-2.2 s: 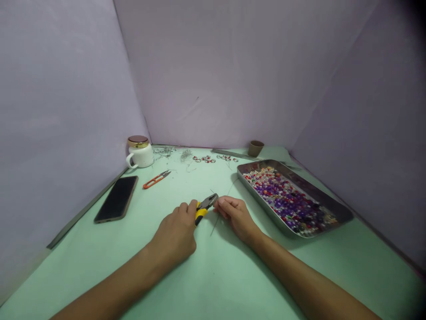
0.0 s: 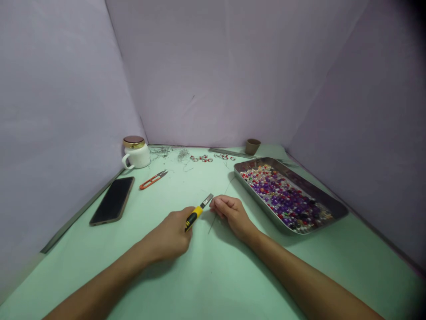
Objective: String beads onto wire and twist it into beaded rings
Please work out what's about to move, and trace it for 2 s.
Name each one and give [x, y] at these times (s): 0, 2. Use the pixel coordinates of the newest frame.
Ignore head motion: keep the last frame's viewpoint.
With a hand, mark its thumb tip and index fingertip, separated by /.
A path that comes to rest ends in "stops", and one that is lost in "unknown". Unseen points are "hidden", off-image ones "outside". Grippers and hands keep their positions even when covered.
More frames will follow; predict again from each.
yellow and black pliers: [198, 212] [198, 198]
beaded wire loop: [213, 205] [205, 197]
left hand: [192, 233]/[197, 225] [193, 227]/[197, 209]
right hand: [215, 198]/[211, 210] [97, 214]/[114, 190]

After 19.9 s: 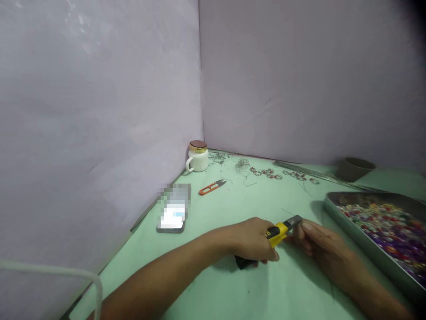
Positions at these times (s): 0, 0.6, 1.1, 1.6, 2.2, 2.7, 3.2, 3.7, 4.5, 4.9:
yellow and black pliers: [280, 231] [281, 230] [282, 230] [283, 230] [281, 231] [282, 230] [285, 232] [277, 228] [279, 231] [273, 224]
left hand: [277, 262]/[274, 250] [267, 260]/[273, 242] [270, 262]/[277, 247] [269, 261]/[274, 244] [269, 262]/[275, 248] [268, 261]/[276, 243] [269, 263]/[276, 240] [267, 258]/[276, 246] [271, 253]/[287, 241] [254, 241]/[271, 218]

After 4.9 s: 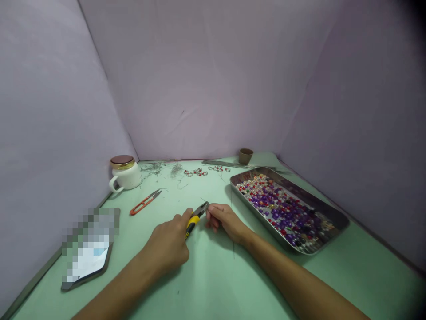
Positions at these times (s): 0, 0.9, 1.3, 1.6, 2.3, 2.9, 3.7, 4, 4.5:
left hand: [178, 244]/[193, 215] [181, 248]/[192, 237] [181, 244]/[193, 220] [183, 249]/[199, 233] [182, 247]/[194, 216] [185, 248]/[192, 214] stops

